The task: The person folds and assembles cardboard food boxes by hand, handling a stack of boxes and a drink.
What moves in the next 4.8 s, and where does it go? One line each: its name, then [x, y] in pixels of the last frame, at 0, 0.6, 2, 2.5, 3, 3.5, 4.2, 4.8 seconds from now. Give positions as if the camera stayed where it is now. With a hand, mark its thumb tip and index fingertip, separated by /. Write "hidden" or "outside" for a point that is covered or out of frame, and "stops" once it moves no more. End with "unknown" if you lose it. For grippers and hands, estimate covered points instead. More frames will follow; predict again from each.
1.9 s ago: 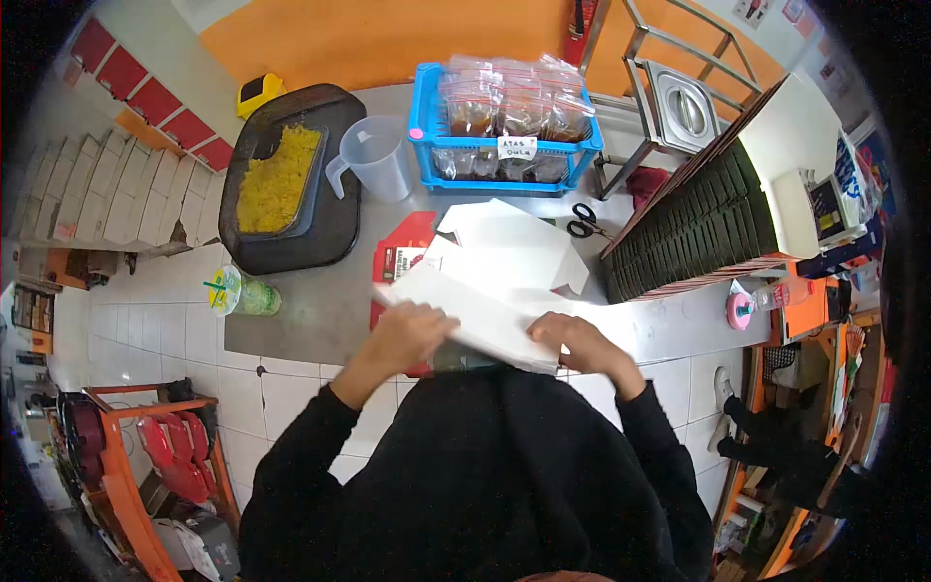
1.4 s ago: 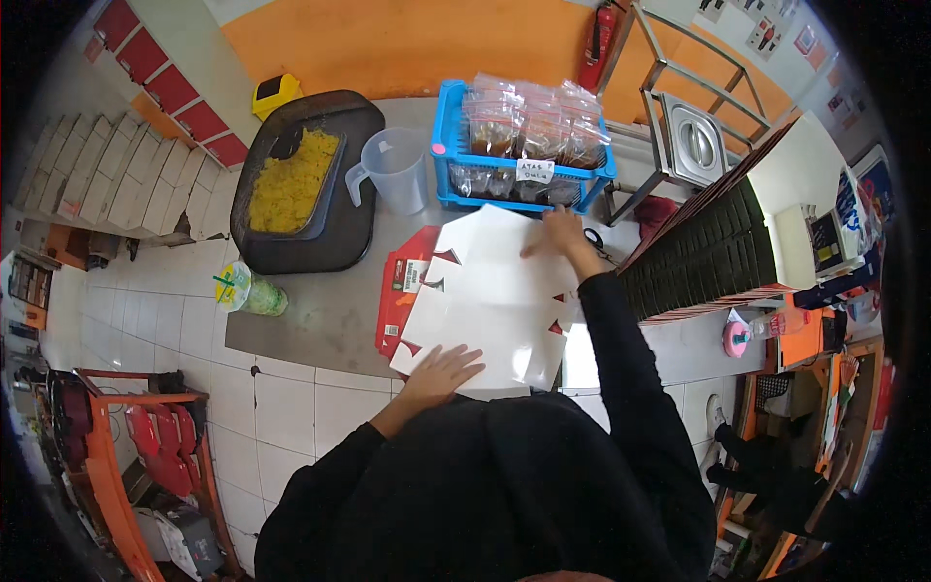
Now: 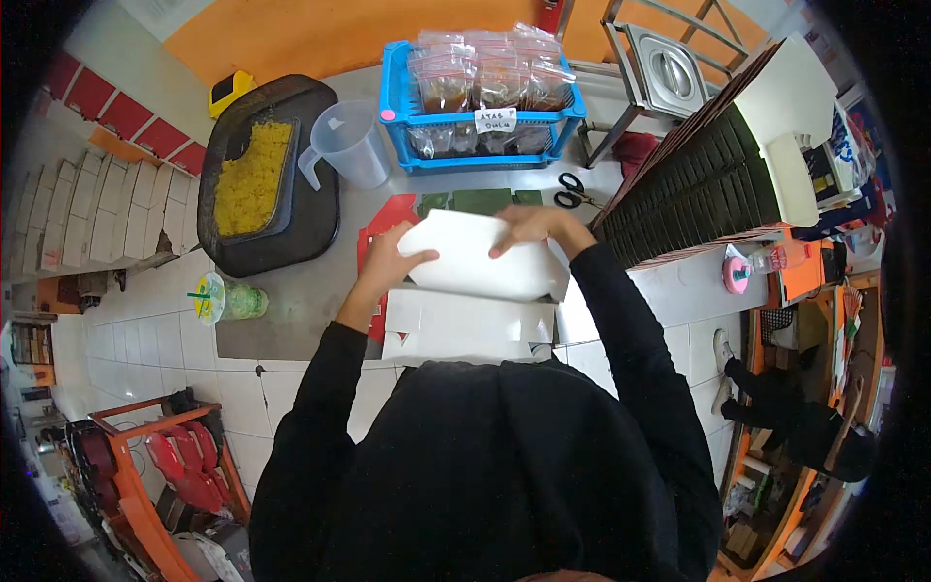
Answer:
stack of flat cardboard box blanks: [474, 291] [469, 302] [465, 279] [465, 267] [462, 269] [465, 269] [450, 264] [437, 281]
left hand: [439, 253]/[421, 234] [434, 273]/[413, 240] [461, 249]/[446, 210] [436, 216]/[447, 192] [440, 241]/[453, 226] [429, 244]/[450, 230] [425, 205]/[417, 181] [388, 268]/[396, 248]
right hand: [496, 256]/[494, 229] [486, 273]/[494, 235] [506, 245]/[512, 202] [527, 274]/[527, 250] [526, 247]/[523, 238] [523, 244]/[522, 234] [506, 259]/[513, 238] [502, 270]/[496, 250]

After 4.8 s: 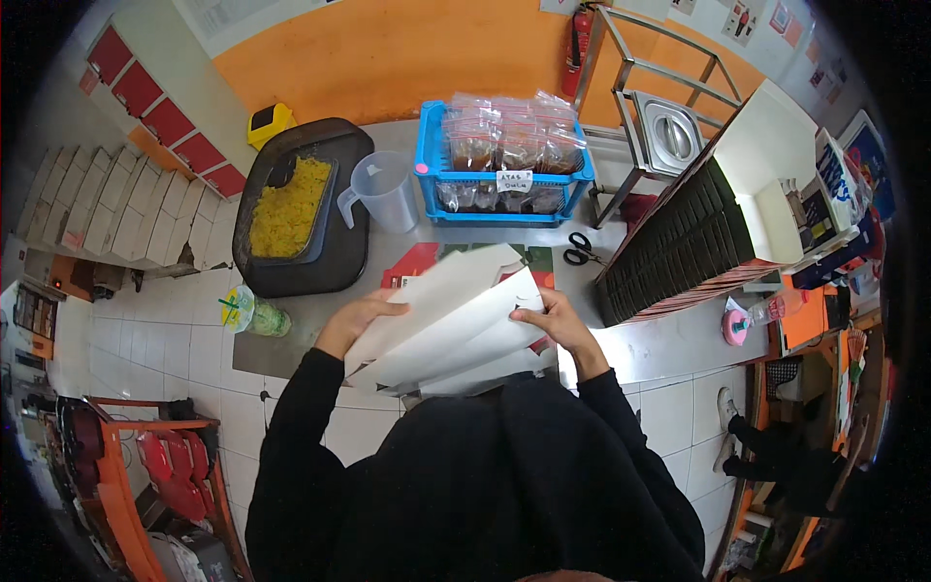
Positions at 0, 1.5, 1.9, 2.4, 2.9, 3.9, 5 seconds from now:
stack of flat cardboard box blanks: [451, 323] [517, 253] stops
plastic cup of green drink with straw: [256, 314] [256, 314] [263, 302] [411, 360] [399, 429] [404, 435] [263, 305]
left hand: [408, 305]/[416, 289] [307, 311]/[265, 338] [246, 296]/[230, 298] [419, 353]/[352, 296] [446, 446]/[349, 428] [459, 454]/[367, 440] [276, 291]/[230, 300]
right hand: [511, 316]/[506, 298] [564, 308]/[587, 286] [562, 307]/[584, 284] [564, 313]/[584, 286] [558, 314]/[578, 280] [564, 324]/[578, 282] [563, 324]/[577, 282]

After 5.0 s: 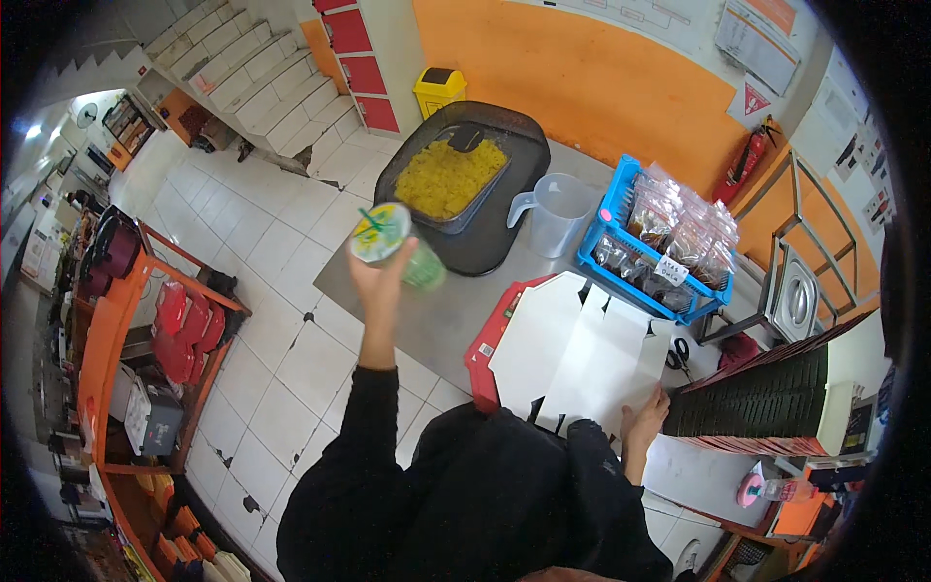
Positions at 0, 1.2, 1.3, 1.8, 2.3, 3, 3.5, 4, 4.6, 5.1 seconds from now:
red and green cardboard food box: hidden [594, 348] [602, 365] [597, 348] [601, 316] [531, 311] [544, 327] [558, 327] [570, 320] [586, 325]
plastic cup of green drink with straw: [397, 249] [363, 233] stops
left hand: [417, 244]/[361, 224] [551, 296]/[590, 311] [555, 288]/[590, 309] [609, 322]/[619, 304] [595, 320]/[621, 308] [596, 352]/[604, 340] [585, 335]/[596, 319] [583, 332]/[594, 314] [597, 330]/[608, 306] [596, 332]/[606, 315]
right hand: [626, 410]/[659, 381] [656, 408]/[656, 390] [646, 408]/[645, 395] [635, 399]/[639, 370] [599, 405]/[626, 366] [586, 381]/[633, 362] [625, 380]/[635, 366] [612, 367]/[626, 358] [601, 358]/[620, 352] [608, 361]/[664, 317]

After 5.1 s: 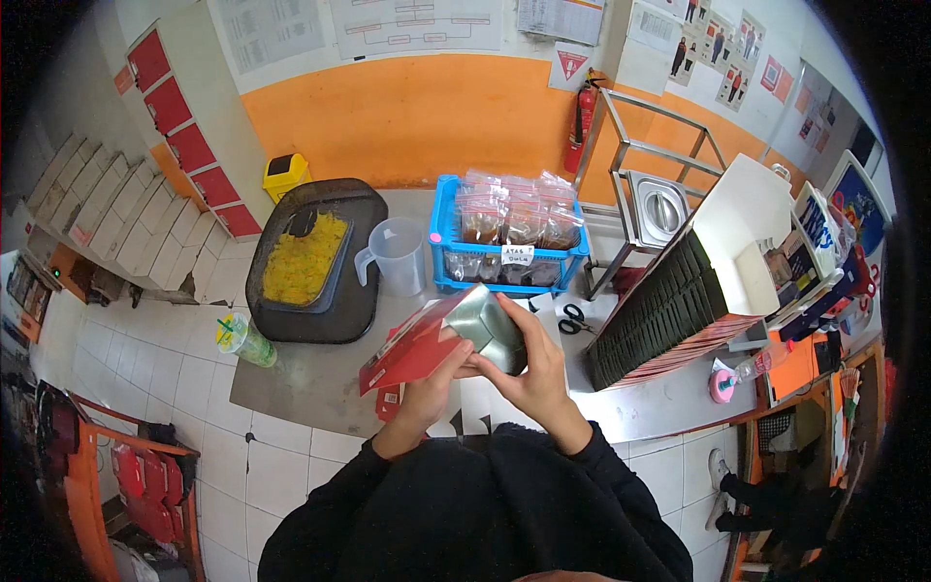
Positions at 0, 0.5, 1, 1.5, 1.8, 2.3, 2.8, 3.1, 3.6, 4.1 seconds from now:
red and green cardboard food box: [444, 339] [467, 275] [455, 247] [420, 238] [414, 330] [420, 322] [402, 331] [399, 325] [410, 346] [331, 329]
left hand: [458, 340]/[464, 322] [453, 378]/[454, 340] [419, 308]/[427, 281] [427, 322]/[415, 287] [441, 335]/[435, 319] [430, 326]/[439, 303] [473, 339]/[476, 323] [457, 335]/[459, 317] [455, 340]/[460, 328] [375, 396]/[383, 384]
right hand: [477, 359]/[505, 299] [546, 333]/[546, 268] [478, 354]/[505, 288] [507, 325]/[509, 291] [504, 348]/[501, 328] [493, 361]/[475, 331] [461, 362]/[488, 339] [496, 339]/[497, 327] [475, 344]/[479, 334] [534, 353]/[560, 326]

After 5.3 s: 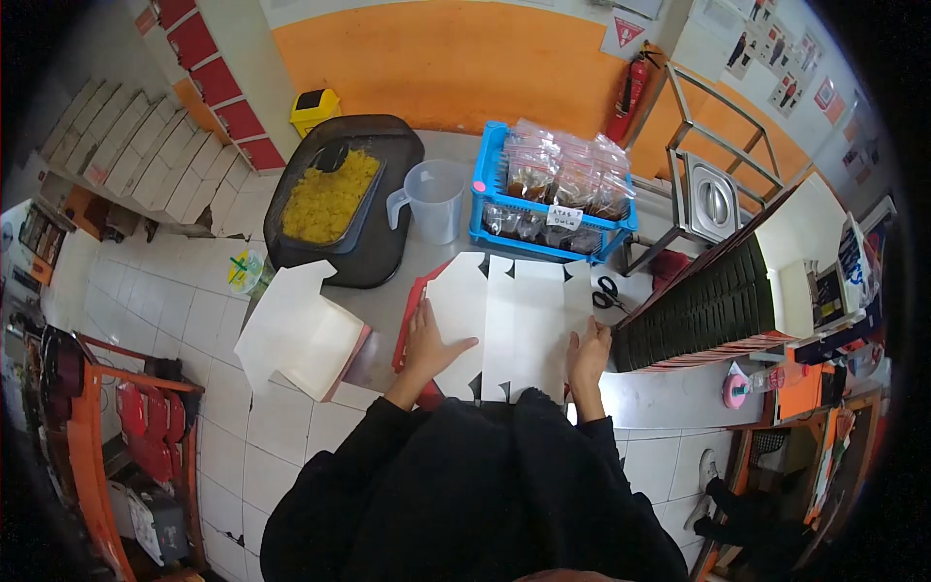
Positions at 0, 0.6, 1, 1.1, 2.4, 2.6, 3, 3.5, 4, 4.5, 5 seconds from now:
red and green cardboard food box: [509, 329] [505, 325] [496, 311] [486, 293] [440, 280] [455, 231] [481, 296] [486, 283] [478, 229] [486, 232] [476, 273]
left hand: [466, 336]/[424, 294] [427, 305]/[406, 279] [428, 271]/[452, 262] [461, 270]/[474, 257] [525, 319]/[530, 295] [531, 294]/[532, 267] [511, 314]/[506, 272] [514, 323]/[521, 273] [480, 380]/[503, 309] [496, 298]/[485, 274] [500, 304]/[511, 285]
right hand: [573, 336]/[590, 315] [580, 332]/[578, 320] [553, 346]/[523, 332] [528, 345]/[518, 306] [498, 348]/[541, 299] [552, 308]/[569, 297] [551, 318]/[558, 307] [535, 311]/[578, 276] [530, 386]/[555, 279] [578, 324]/[598, 308] [555, 347]/[549, 306]

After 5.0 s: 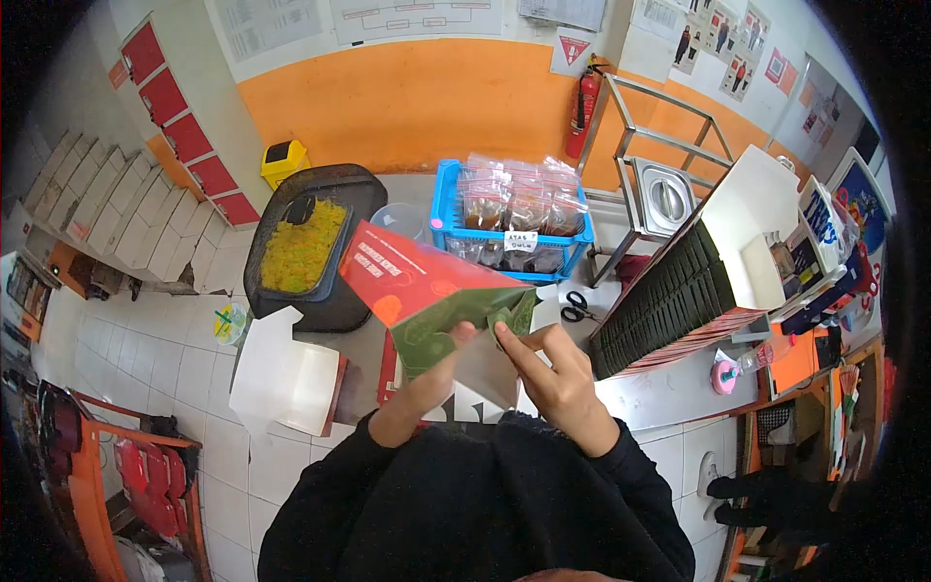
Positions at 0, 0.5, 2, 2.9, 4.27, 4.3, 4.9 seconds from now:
red and green cardboard food box: [436, 303] [430, 297] [258, 346] [282, 366] stops
red and green cardboard food box: hidden hidden [481, 354] [493, 345] [447, 280] [449, 283] [444, 355]
left hand: [462, 329]/[472, 310] [505, 348]/[505, 327] [340, 396]/[341, 373] [351, 370]/[327, 350] [489, 342]/[504, 319] [496, 354]/[504, 325] [479, 361]/[476, 320]
right hand: [520, 362]/[504, 324] [473, 369]/[514, 327] [540, 362]/[566, 329] [554, 355]/[560, 334] [488, 358]/[511, 316] [486, 362]/[512, 325] [508, 346]/[518, 324]

